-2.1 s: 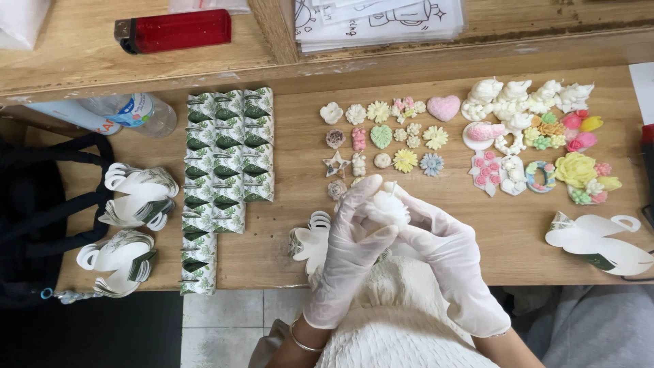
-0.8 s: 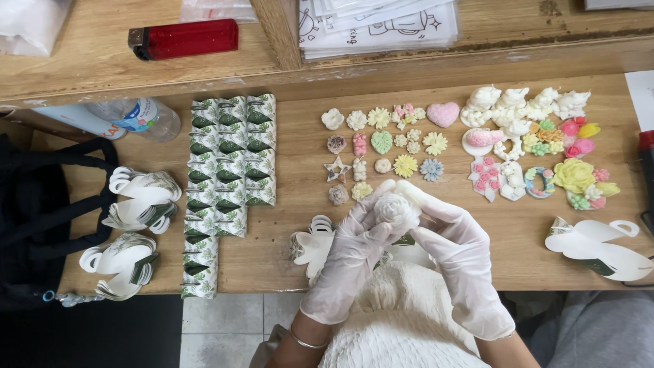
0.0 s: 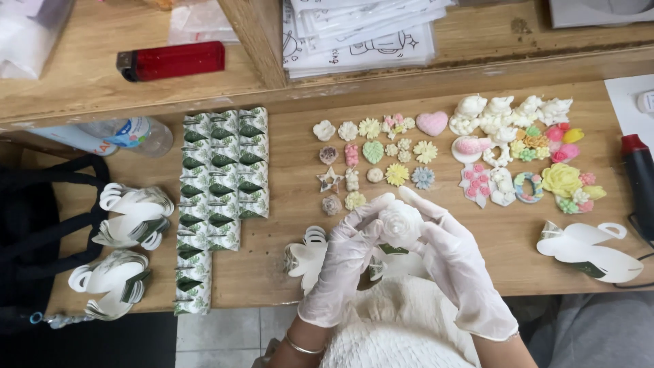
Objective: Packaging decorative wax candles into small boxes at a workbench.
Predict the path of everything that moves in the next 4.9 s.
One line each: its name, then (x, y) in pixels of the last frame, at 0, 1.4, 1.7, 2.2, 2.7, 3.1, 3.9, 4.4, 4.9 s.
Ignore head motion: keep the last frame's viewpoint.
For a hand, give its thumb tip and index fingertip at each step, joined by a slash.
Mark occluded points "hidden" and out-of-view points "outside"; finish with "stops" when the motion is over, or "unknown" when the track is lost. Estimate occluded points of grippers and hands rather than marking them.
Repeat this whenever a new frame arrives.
white rose candle: (400, 223) (381, 182) stops
stack of unfolded leaf-print boxes: (308, 258) (308, 249) (314, 243) (300, 232) (317, 142) (365, 212) (415, 243) (406, 256) (414, 242)
unfolded leaf-print box: (393, 265) (393, 265) (379, 248) (396, 258) (353, 235) (395, 227) (409, 244) (407, 253) (415, 239)
left hand: (379, 217)/(384, 194) (306, 259)/(269, 220) (295, 236)/(285, 218) (272, 227)/(272, 209) (287, 153)/(281, 121) (356, 193)/(362, 175) (409, 274)/(388, 209) (372, 256)/(364, 215) (256, 206)/(242, 183)
right hand: (426, 220)/(417, 195) (387, 181)/(394, 174) (380, 252)/(382, 207) (408, 245)/(400, 224) (379, 202)/(374, 171) (431, 197)/(421, 177) (431, 208)/(468, 152) (437, 222)/(431, 227) (437, 237)/(459, 204)

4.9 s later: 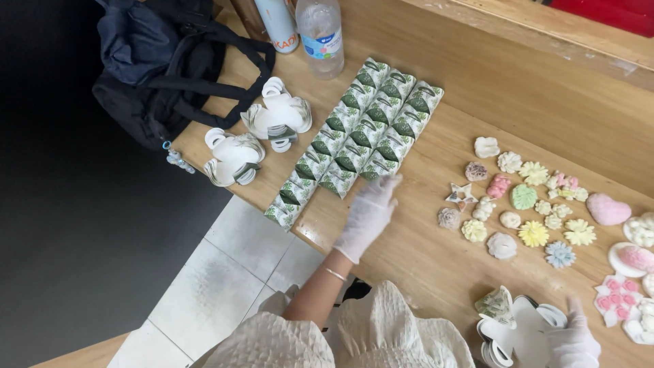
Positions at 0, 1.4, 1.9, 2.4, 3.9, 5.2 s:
stack of unfolded leaf-print boxes: (521, 329) (548, 340) stops
unfolded leaf-print box: (521, 327) (550, 339) stops
leaf-print gift box: (379, 168) (471, 293) (474, 298) (475, 294) (464, 284) (466, 272)
left hand: (396, 201)/(398, 175) (459, 295)/(478, 270) (464, 309)/(479, 276) (477, 295)/(480, 274) (449, 275)/(437, 268) (435, 276)/(438, 269)
right hand: (554, 341)/(598, 325) (459, 315)/(475, 290) (463, 295)/(473, 293) (469, 294)/(472, 290) (483, 300)/(488, 264) (467, 285)/(459, 274)

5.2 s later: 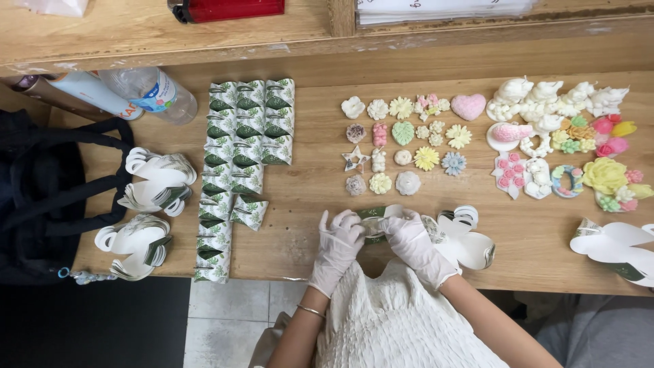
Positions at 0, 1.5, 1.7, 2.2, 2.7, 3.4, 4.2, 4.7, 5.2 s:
leaf-print gift box: (376, 224) (382, 253) stops
printed plastic pouch: hidden (392, 197) (399, 198) (391, 192) (403, 199) (389, 182) (412, 190) (397, 210) (409, 211)
left hand: (361, 237)/(360, 230) (398, 209)/(388, 185) (403, 207)/(393, 188) (381, 210)/(398, 204) (338, 198)/(401, 185) (391, 202)/(370, 174) (390, 211)/(386, 183) (368, 178)/(413, 180) (378, 189)/(389, 167)
right hand: (390, 229)/(378, 225) (415, 206)/(411, 191) (424, 201)/(418, 178) (390, 258)/(384, 224) (413, 232)/(401, 210) (393, 225)/(420, 165) (486, 189)/(460, 187) (423, 247)/(416, 228) (463, 219)/(458, 200)

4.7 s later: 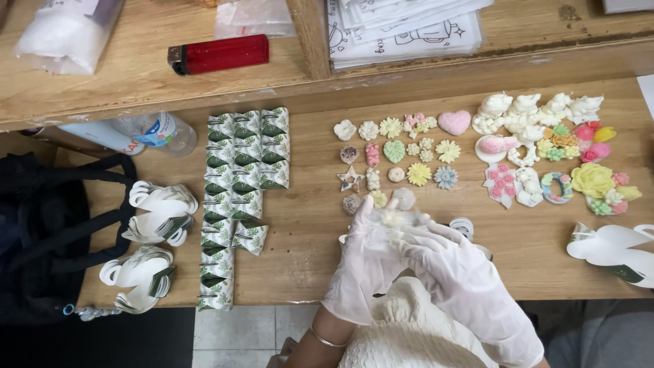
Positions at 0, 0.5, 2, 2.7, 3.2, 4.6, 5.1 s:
printed plastic pouch: (390, 231) (402, 232) (409, 248) (352, 231) (393, 242) hidden hidden
small cream succulent candle: hidden (381, 217) (411, 251) (436, 214) (437, 221) (429, 217) (423, 230)
left hand: (360, 199)/(405, 199) (369, 211)/(380, 188) (379, 252)/(393, 202) (332, 214)/(345, 186) (433, 243)/(424, 208) (415, 228)/(420, 209) (406, 227)/(416, 215)
right hand: (417, 267)/(409, 249) (454, 238)/(448, 220) (408, 259)/(392, 228) (432, 240)/(423, 189) (426, 233)/(437, 209) (420, 230)/(436, 205) (416, 247)/(428, 188)

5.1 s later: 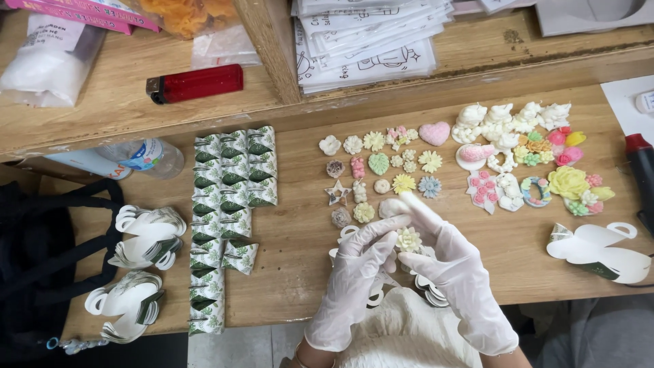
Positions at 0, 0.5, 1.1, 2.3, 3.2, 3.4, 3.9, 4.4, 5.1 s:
printed plastic pouch: hidden hidden hidden (369, 284) (371, 286) (371, 288) (419, 260) (416, 255) (425, 275)
small cream succulent candle: (408, 240) (404, 234) (394, 257) (471, 174) (420, 210) stops
left hand: (391, 238)/(401, 225) (399, 240)/(401, 223) (408, 275)/(405, 264) (377, 269)/(378, 255) (375, 269)/(376, 257) (370, 258)/(369, 242) (413, 234)/(400, 204) (394, 229)/(392, 226) (428, 273)/(422, 258)
right hand: (402, 257)/(410, 198) (402, 255)/(412, 209) (405, 288)/(400, 253) (449, 188)/(435, 196) (412, 219)/(412, 210) (419, 217)/(418, 205) (425, 224)/(418, 218) (438, 230)/(432, 233) (451, 254)/(453, 237)

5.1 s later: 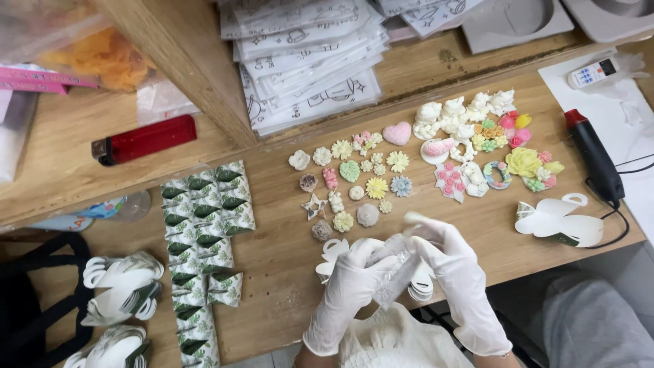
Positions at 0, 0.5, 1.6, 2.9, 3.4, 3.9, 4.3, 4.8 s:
leaf-print gift box: (333, 261) (333, 261) (333, 261) (333, 261) (333, 261) (333, 261) (333, 261) (358, 250)
printed plastic pouch: (393, 268) (391, 261) (375, 273) hidden hidden hidden hidden hidden
left hand: (396, 265)/(389, 251) (383, 253)/(374, 240) (345, 239)/(342, 233) unknown
right hand: (414, 244)/(414, 226) (418, 260)/(412, 254) (406, 259)/(394, 227) outside unknown

